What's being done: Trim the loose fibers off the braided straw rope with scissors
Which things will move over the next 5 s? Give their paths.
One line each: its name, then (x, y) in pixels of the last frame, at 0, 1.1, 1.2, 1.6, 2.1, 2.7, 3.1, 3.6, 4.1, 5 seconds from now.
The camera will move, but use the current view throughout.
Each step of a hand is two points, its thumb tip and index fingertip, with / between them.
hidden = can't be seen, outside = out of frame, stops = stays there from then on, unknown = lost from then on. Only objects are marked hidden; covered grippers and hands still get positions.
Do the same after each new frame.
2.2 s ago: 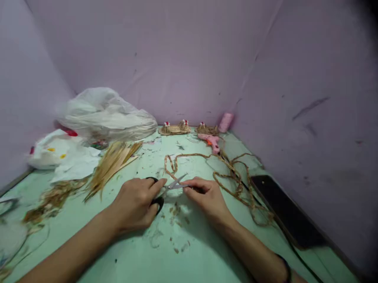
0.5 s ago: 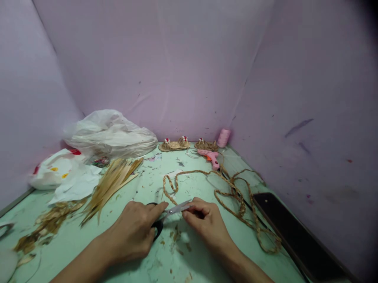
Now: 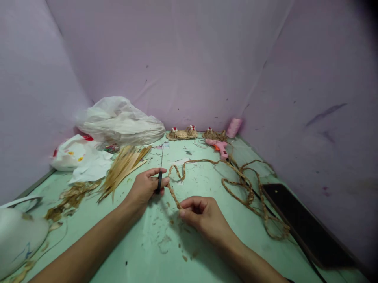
black-handled scissors: (161, 173) (163, 173) (163, 175) (175, 197) (173, 198) (157, 173) (157, 175) (156, 167) (162, 172) (172, 193)
left hand: (172, 178)/(166, 171) (173, 177)/(167, 171) (170, 185)/(169, 179) (167, 210)/(176, 188) (160, 212)/(176, 193) (165, 183)/(164, 172) (171, 179)/(163, 172) (168, 176)/(161, 164) (176, 178)/(167, 168) (162, 203)/(173, 185)
right hand: (178, 212)/(179, 210) (185, 195)/(183, 198) (188, 191)/(185, 193) (189, 193)/(184, 194) (189, 197)/(183, 201) (189, 194)/(186, 192) (186, 195)/(184, 196) (181, 202)/(179, 206) (184, 198)/(183, 189) (192, 192)/(191, 184)

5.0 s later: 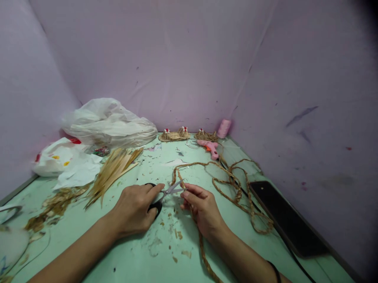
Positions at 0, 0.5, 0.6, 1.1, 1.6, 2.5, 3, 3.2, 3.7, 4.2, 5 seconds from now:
black-handled scissors: (164, 194) (162, 192) (162, 192) (156, 184) (155, 183) (186, 181) (133, 128) (138, 137) (153, 194) (151, 188) (146, 187)
braided straw rope: (198, 164) (199, 163) (199, 163) (198, 162) (196, 164) (207, 174) (191, 161) (188, 161) (186, 160) stops
left hand: (153, 205)/(164, 187) (150, 201)/(164, 184) (150, 201)/(164, 185) (150, 195)/(159, 182) (162, 193)/(161, 181) (177, 187)/(181, 181) (143, 129)/(135, 124) (142, 143)/(140, 139) (166, 193)/(158, 190) (164, 195)/(155, 183) (157, 182)/(150, 180)
right hand: (182, 192)/(181, 185) (182, 191)/(182, 183) (182, 191)/(182, 184) (187, 192)/(185, 183) (184, 189)/(181, 184) (163, 244)/(143, 248) (179, 199)/(178, 194) (175, 208)/(173, 204) (171, 202)/(173, 206) (164, 213)/(162, 215) (168, 208)/(170, 206)

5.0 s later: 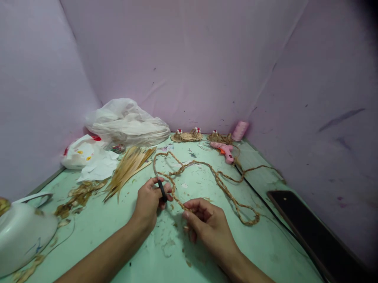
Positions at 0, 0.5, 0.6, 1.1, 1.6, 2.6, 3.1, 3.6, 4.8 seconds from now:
black-handled scissors: (161, 186) (162, 188) (160, 176) (168, 114) (164, 176) (177, 206) (177, 208) (174, 202) (179, 208)
braided straw rope: (200, 163) (201, 161) (203, 162) (203, 160) (207, 165) stops
left hand: (171, 182)/(164, 179) (172, 188)/(167, 185) (168, 179)/(164, 175) (186, 133)/(174, 111) (169, 190)/(167, 178) (166, 219)/(180, 194) (164, 221)/(181, 202) (165, 214)/(176, 192) (165, 220)/(180, 205)
right hand: (183, 210)/(184, 208) (198, 193)/(195, 195) (197, 196)/(194, 198) (188, 203)/(185, 209) (190, 200)/(190, 200) (191, 204)/(189, 208) (192, 206)/(191, 210) (195, 204)/(191, 196) (194, 206)/(201, 186)

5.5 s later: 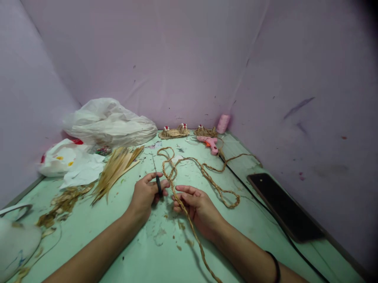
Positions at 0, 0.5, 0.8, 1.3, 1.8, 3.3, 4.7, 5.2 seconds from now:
black-handled scissors: (158, 179) (167, 183) (156, 176) (161, 174) (158, 176) (167, 193) (167, 190) (166, 190)
left hand: (170, 180)/(163, 175) (179, 188)/(174, 177) (170, 179)/(161, 170) (171, 177)/(163, 170) (163, 188)/(163, 175) (154, 202)/(173, 190) (154, 199)/(170, 183) (151, 199)/(169, 183)
right hand: (179, 194)/(178, 189) (176, 196)/(179, 194) (178, 195)/(179, 188) (172, 208)/(170, 205) (185, 185)/(184, 184) (185, 190)/(188, 193) (185, 194)/(185, 186) (183, 195)/(185, 189)

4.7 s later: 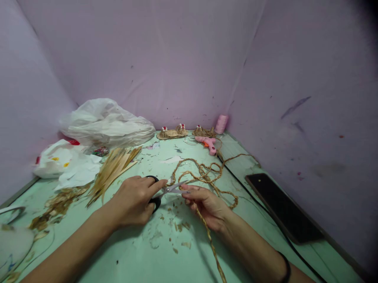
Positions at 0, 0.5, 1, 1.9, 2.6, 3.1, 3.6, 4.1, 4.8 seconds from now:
black-handled scissors: (164, 191) (163, 191) (154, 176) (164, 186) (166, 192) (167, 195) (160, 180) (167, 185) (170, 190)
left hand: (151, 201)/(167, 184) (148, 200)/(167, 184) (149, 186)/(159, 174) (154, 199)/(169, 179) (154, 205)/(171, 180) (151, 210)/(172, 186) (160, 195)/(166, 186) (180, 198)/(171, 183) (179, 203)/(171, 187)
right hand: (182, 196)/(183, 187) (180, 196)/(182, 190) (179, 194)/(181, 187) (183, 186)/(179, 176) (178, 195)/(172, 192) (176, 196)/(180, 213) (177, 194)/(171, 182) (176, 197)/(169, 190) (180, 191)/(180, 185)

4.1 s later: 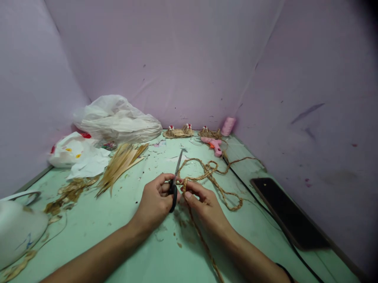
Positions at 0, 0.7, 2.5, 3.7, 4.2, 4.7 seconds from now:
black-handled scissors: (175, 181) (177, 186) hidden (176, 185) (175, 187) (168, 175)
right hand: (183, 193)/(176, 186) (188, 187)/(187, 182) (185, 184)/(179, 191) (197, 181)/(195, 173) (199, 181)/(197, 174) (201, 181)/(198, 172)

